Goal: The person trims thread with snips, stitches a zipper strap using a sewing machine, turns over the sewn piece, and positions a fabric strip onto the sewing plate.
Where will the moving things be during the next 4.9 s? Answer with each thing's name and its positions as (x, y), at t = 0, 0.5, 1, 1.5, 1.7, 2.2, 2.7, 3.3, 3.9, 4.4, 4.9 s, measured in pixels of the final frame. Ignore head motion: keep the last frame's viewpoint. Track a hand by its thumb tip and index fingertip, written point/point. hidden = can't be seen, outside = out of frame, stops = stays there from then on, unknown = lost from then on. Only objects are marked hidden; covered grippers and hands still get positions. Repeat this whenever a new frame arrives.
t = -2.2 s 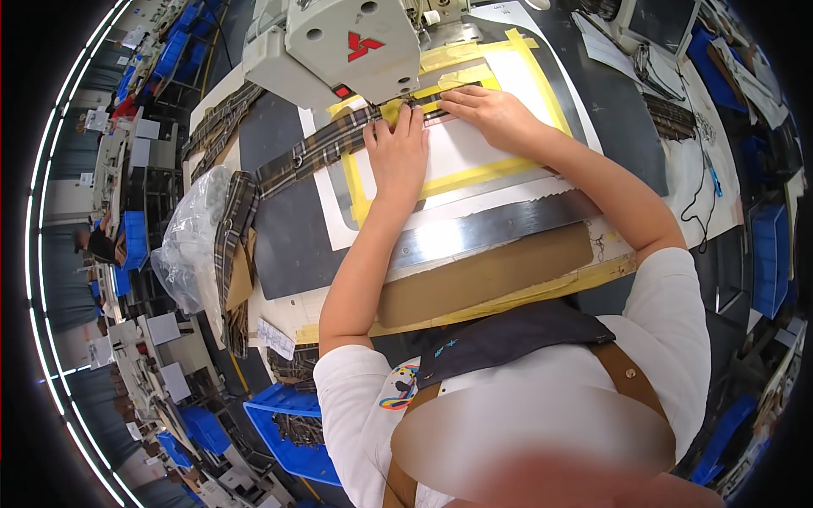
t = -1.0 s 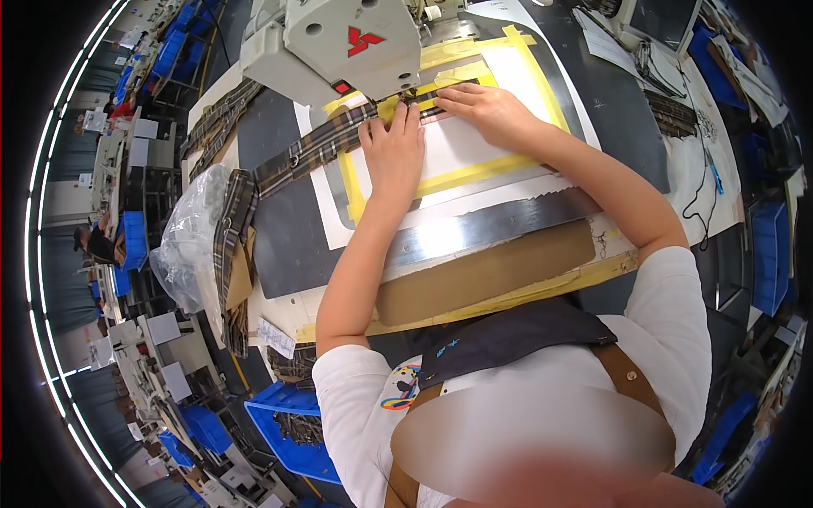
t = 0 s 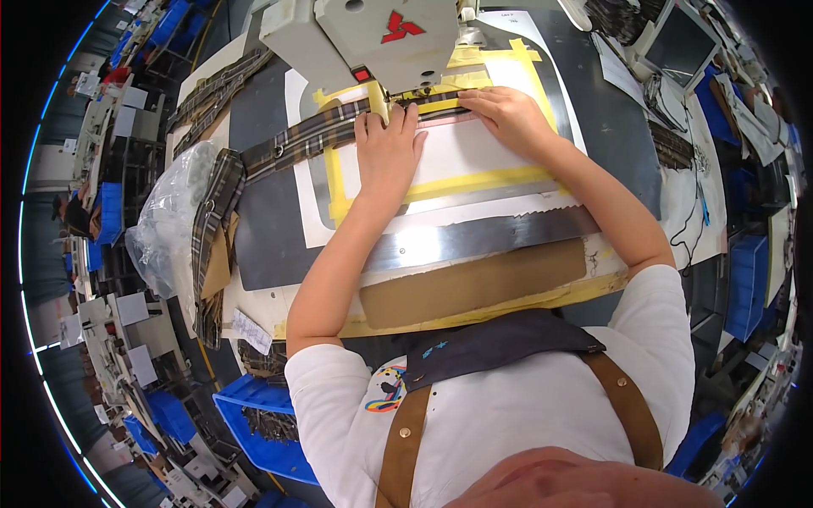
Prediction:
plaid zipper strap: (348, 123) (344, 123) (337, 126) (332, 126) (329, 126) (323, 129) (317, 133) (316, 135) (314, 133) (355, 117) (364, 114)
white sewing template with yellow flap: (440, 137) (432, 137) (429, 137) (421, 137) (419, 137) (412, 138) (406, 141) (405, 142) (403, 140) (448, 132) (459, 133)
left hand: (420, 135)/(412, 107) (410, 136)/(404, 108) (403, 138)/(398, 110) (396, 138)/(390, 111) (391, 140)/(387, 112) (385, 141)/(380, 114) (376, 143)/(372, 116) (375, 143)/(371, 117) (372, 144)/(368, 117) (438, 142)/(416, 107) (444, 141)/(427, 106)
right hand: (478, 111)/(464, 99) (475, 112)/(458, 100) (472, 111)/(455, 101) (469, 113)/(451, 104) (469, 112)/(451, 103) (467, 111)/(447, 102) (462, 116)/(442, 103) (463, 117)/(442, 105) (462, 118)/(439, 105) (509, 110)/(493, 98) (467, 112)/(453, 99)

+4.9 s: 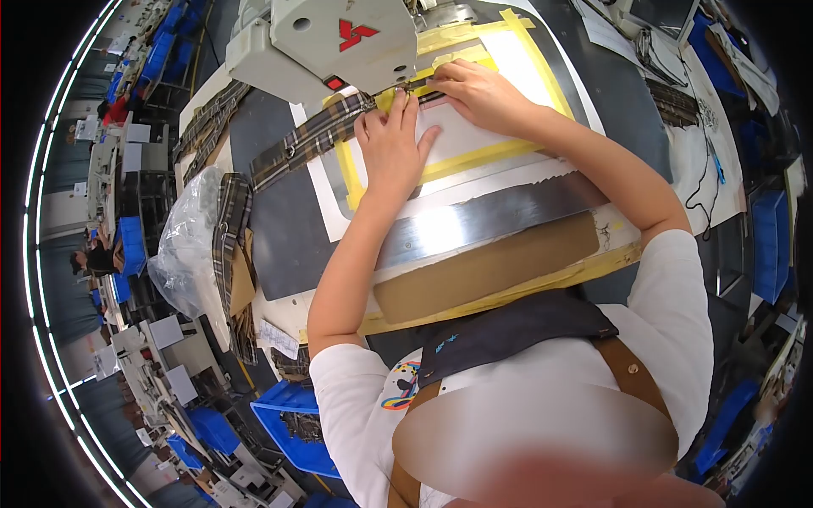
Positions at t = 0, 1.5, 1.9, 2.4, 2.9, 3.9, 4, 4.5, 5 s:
plaid zipper strap: (352, 117) (342, 123) (342, 121) (343, 120) (342, 119) (341, 121) (339, 121) (336, 126) (331, 128)
white sewing template with yellow flap: (450, 119) (445, 121) (444, 120) (445, 118) (444, 117) (441, 119) (440, 119) (430, 125) (424, 125)
left hand: (436, 130)/(413, 98) (426, 128)/(411, 101) (426, 127)/(411, 100) (425, 128)/(412, 100) (423, 126)/(410, 99) (420, 129)/(407, 102) (419, 128)/(406, 102) (417, 125)/(401, 102) (409, 128)/(400, 102)

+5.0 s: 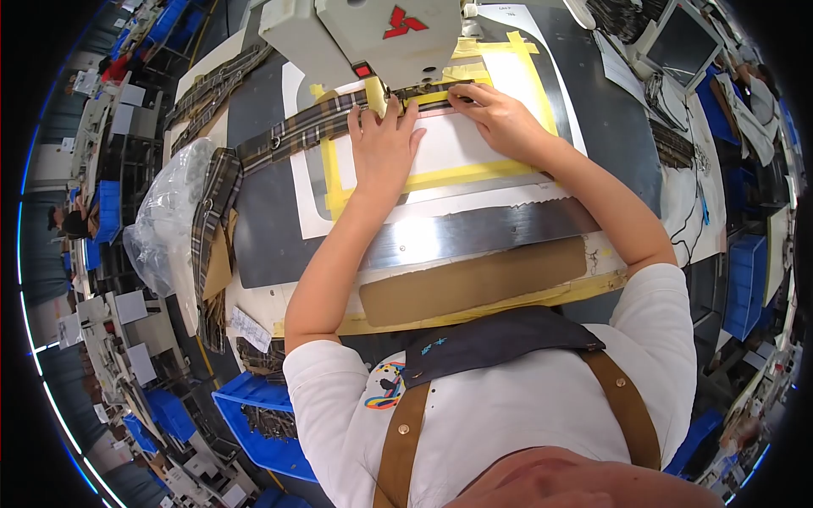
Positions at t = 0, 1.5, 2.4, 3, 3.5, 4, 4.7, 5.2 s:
plaid zipper strap: (340, 118) (327, 121) (321, 124) (318, 126) (319, 124) (327, 123) (410, 129) (423, 125)
white sewing template with yellow flap: (434, 131) (416, 132) (400, 137) (395, 138) (397, 136) (406, 136) (504, 150) (518, 150)
left hand: (418, 131)/(414, 104) (394, 137)/(388, 110) (395, 132)/(402, 105) (386, 134)/(397, 106) (385, 133)/(397, 108) (415, 142)/(407, 110) (546, 199)/(523, 144) (495, 171)/(475, 130)
right hand: (477, 114)/(455, 103) (458, 117)/(440, 111) (456, 119)/(438, 107) (459, 121)/(439, 107) (458, 121)/(438, 107) (472, 122)/(453, 109) (572, 141)/(563, 131) (549, 105)/(545, 92)

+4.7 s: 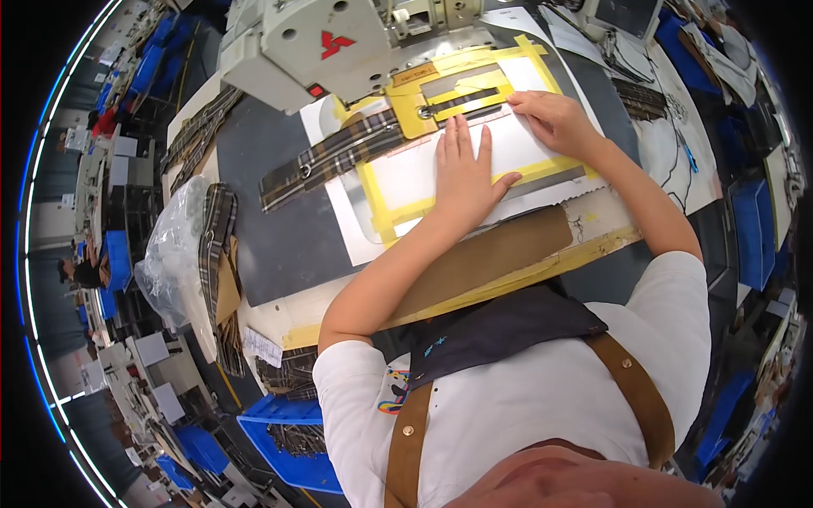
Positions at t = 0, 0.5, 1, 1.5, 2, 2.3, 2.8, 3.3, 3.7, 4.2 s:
plaid zipper strap: (376, 135) (384, 128) (377, 132) (375, 138) (360, 142) (376, 161) (395, 192) (404, 195) (417, 199) (426, 202)
left hand: (516, 175)/(484, 127) (460, 157)/(431, 122) (439, 160)/(400, 120) (405, 153)/(384, 119) (405, 145)/(393, 122) (413, 176)/(404, 146) (447, 191)/(428, 145) (440, 175)/(423, 155) (438, 175)/(435, 167) (464, 190)/(443, 144)
right hand: (531, 114)/(520, 107) (500, 85)/(492, 74) (501, 72)/(498, 64) (481, 90)/(486, 85) (454, 128)/(452, 115) (481, 156)/(481, 153) (511, 168)/(506, 153) (514, 164)/(504, 160) (528, 161)/(514, 156) (537, 156)/(532, 147)

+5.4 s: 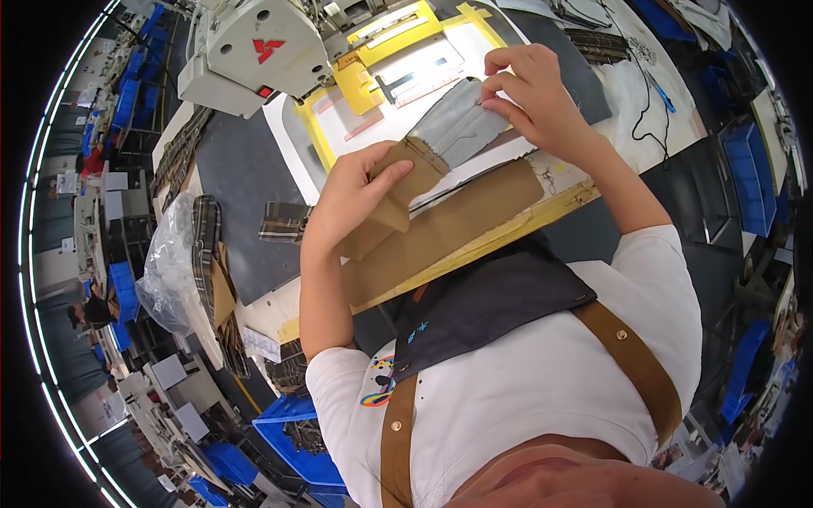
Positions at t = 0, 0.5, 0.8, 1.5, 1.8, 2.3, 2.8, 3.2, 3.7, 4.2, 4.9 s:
plaid zipper strap: (394, 180) (397, 170) (395, 175) (380, 158) (405, 160) (398, 167) (400, 169) (389, 170) (391, 168) (393, 166) (385, 170)
left hand: (409, 164)/(407, 158) (409, 159)/(407, 153) (405, 158)/(403, 161) (317, 219)/(319, 162) (356, 209)/(349, 158) (367, 222)/(334, 190) (311, 212)/(304, 226) (286, 198)/(281, 209) (280, 244)/(274, 244) (281, 240)/(276, 241) (258, 247)/(250, 245)
right hand: (492, 102)/(493, 95) (576, 77)/(572, 47) (481, 102)/(484, 105) (537, 84)/(513, 78) (542, 107)/(523, 101) (507, 115)/(502, 91) (520, 96)/(517, 101) (511, 100)/(505, 104) (507, 97)/(497, 68) (515, 89)/(505, 61) (523, 96)/(514, 60)

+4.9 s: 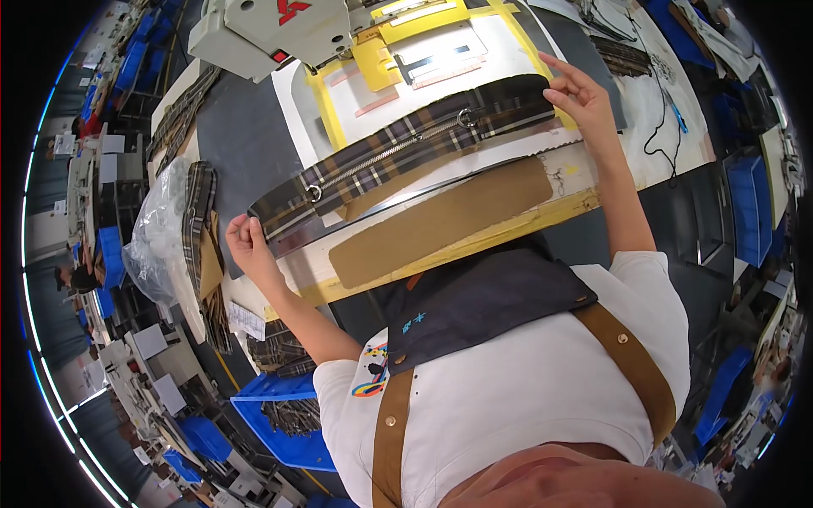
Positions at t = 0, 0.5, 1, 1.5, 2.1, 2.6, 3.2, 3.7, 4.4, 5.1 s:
plaid zipper strap: (394, 151) (399, 150) (305, 263) (203, 247) stops
left hand: (253, 219)/(244, 217) (271, 212)/(263, 201) (228, 363)/(212, 357) (209, 348)/(200, 360) (340, 264)/(324, 253) (340, 254)/(335, 253) (332, 258)/(326, 262) (336, 256)/(326, 264) (348, 253)/(337, 262) (325, 255)/(328, 256)
right hand: (546, 94)/(542, 57) (537, 88)/(530, 61) (415, 139)/(393, 112) (219, 165)/(209, 147) (446, 176)/(434, 168) (489, 176)/(482, 169) (394, 235)/(384, 220) (369, 245)/(378, 236) (356, 256)/(361, 245) (366, 234)/(367, 232)

